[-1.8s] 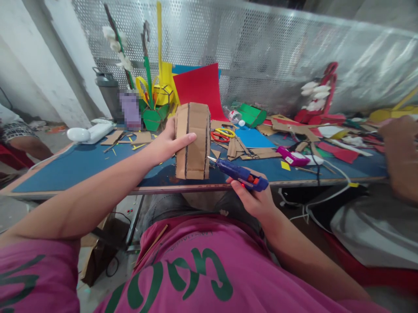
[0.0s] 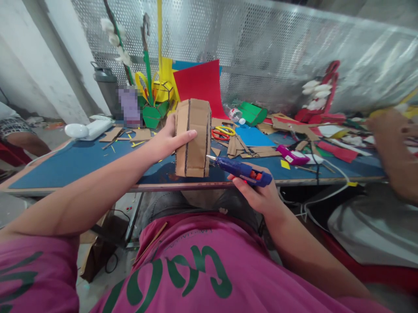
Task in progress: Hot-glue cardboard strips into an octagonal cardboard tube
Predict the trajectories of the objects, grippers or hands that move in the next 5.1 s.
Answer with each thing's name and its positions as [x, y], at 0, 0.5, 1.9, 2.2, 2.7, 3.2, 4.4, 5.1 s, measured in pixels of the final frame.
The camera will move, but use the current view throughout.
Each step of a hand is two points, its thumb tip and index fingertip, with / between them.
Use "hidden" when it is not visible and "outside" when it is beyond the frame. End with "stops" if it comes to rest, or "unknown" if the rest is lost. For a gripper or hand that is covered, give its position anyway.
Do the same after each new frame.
blue hot glue gun: [242, 171] [242, 177] [242, 178] [243, 176] [244, 175] [241, 170] [245, 149] [247, 154]
right hand: [229, 177]/[231, 183] [230, 183]/[237, 192] [226, 187]/[233, 191] [226, 187]/[234, 191] [229, 182]/[233, 189] [232, 178]/[228, 182] [238, 154]/[230, 163] [238, 160]/[230, 167]

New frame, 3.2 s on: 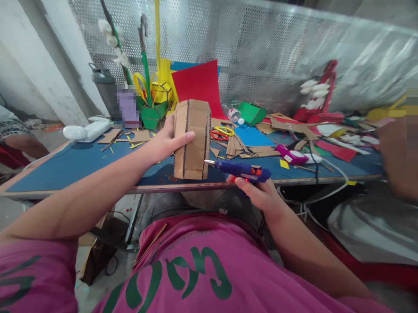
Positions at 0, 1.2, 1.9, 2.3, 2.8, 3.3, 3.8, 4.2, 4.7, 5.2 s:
blue hot glue gun: [241, 170] [244, 149] [246, 154] [243, 166] [244, 161] [244, 161] [245, 162] [249, 160] [246, 161] [242, 160]
left hand: [197, 132]/[186, 112] [195, 139]/[189, 112] [195, 138]/[188, 112] [197, 136]/[188, 112] [197, 136]/[189, 112] [197, 136]/[189, 113] [197, 136]/[189, 112] [197, 134]/[187, 112] [191, 124]/[185, 119] [194, 128]/[184, 115]
right hand: [231, 178]/[228, 183] [238, 154]/[230, 163] [238, 160]/[230, 167] [230, 173]/[231, 179] [230, 167]/[229, 175] [228, 169]/[232, 177] [231, 169]/[232, 177] [236, 165]/[234, 173] [234, 165]/[235, 178] [229, 165]/[234, 178]

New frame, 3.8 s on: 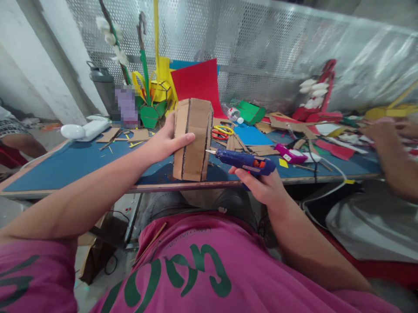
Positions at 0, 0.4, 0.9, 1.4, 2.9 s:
left hand: [196, 136]/[188, 112] [195, 134]/[186, 112] [190, 123]/[183, 119] [193, 127]/[182, 115] [196, 128]/[184, 114]

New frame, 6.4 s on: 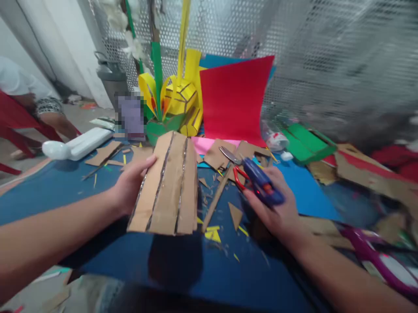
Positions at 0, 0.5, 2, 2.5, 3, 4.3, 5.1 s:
octagonal cardboard tube: hidden [188, 203] [120, 181] [178, 210] [245, 248] stops
blue hot glue gun: [261, 182] [262, 170] [256, 189] [262, 179] [276, 173] [281, 168] [283, 164]
right hand: [242, 189]/[247, 186] [247, 177]/[252, 175] [241, 195]/[245, 194] [247, 184]/[249, 181] [255, 175]/[255, 162] [262, 175]/[260, 172] [269, 171]/[279, 178]

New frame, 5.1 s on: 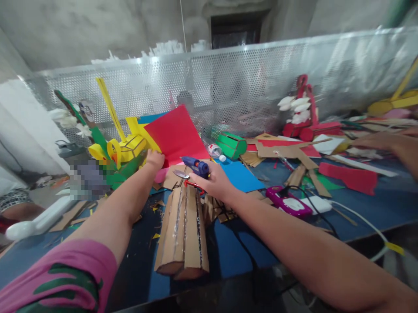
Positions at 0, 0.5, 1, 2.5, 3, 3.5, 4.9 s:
blue hot glue gun: [195, 167] [195, 168] [192, 173] [196, 172] [198, 169] [203, 165] [200, 151]
long clear glue stick: hidden hidden hidden [149, 159] [134, 209] [141, 202] [139, 224]
right hand: [189, 175]/[199, 177] [188, 177]/[195, 176] [185, 180]/[187, 177] [189, 179]/[191, 177] [190, 177]/[191, 173] [192, 166]/[197, 172] [193, 166]/[199, 151]

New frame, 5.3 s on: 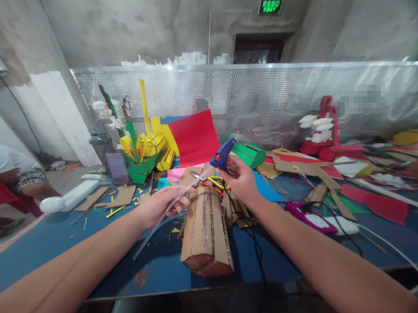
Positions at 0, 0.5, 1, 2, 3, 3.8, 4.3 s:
blue hot glue gun: [223, 155] [220, 158] [222, 156] [220, 158] [217, 162] [230, 166] [232, 166]
long clear glue stick: [171, 208] [168, 213] [166, 213] [166, 222] [166, 217] [290, 200] [310, 219]
left hand: [190, 189]/[192, 192] [190, 188]/[189, 195] [188, 185]/[190, 192] [198, 194]/[197, 202] [193, 188]/[195, 198] [208, 208]/[196, 194] [204, 207]/[203, 204]
right hand: [215, 170]/[221, 155] [213, 173]/[219, 157] [217, 171]/[221, 157] [211, 175]/[219, 160] [210, 177]/[216, 163] [223, 160]/[220, 171] [221, 164]/[222, 171]

